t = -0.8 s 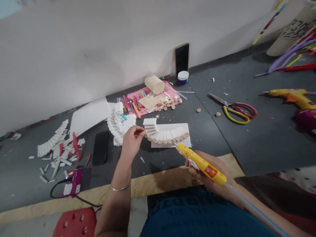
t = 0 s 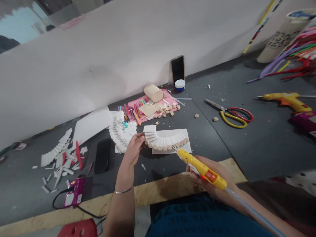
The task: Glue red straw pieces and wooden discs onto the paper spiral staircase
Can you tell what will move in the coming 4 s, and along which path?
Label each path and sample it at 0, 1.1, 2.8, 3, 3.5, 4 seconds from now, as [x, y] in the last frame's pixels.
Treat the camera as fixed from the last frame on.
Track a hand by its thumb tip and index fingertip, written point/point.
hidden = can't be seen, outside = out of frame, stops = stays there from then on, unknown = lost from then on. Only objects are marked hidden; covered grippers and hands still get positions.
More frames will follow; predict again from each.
yellow hot glue gun: [202, 169] [203, 169] [220, 139] [221, 139] [220, 139] [215, 141]
left hand: [146, 136]/[144, 134] [146, 136]/[144, 134] [172, 112]/[169, 110] unknown
right hand: [188, 171]/[190, 172] [192, 171]/[191, 173] [213, 139]/[205, 147] [215, 140]/[206, 148] [213, 140]/[210, 153] [207, 142]/[203, 151]

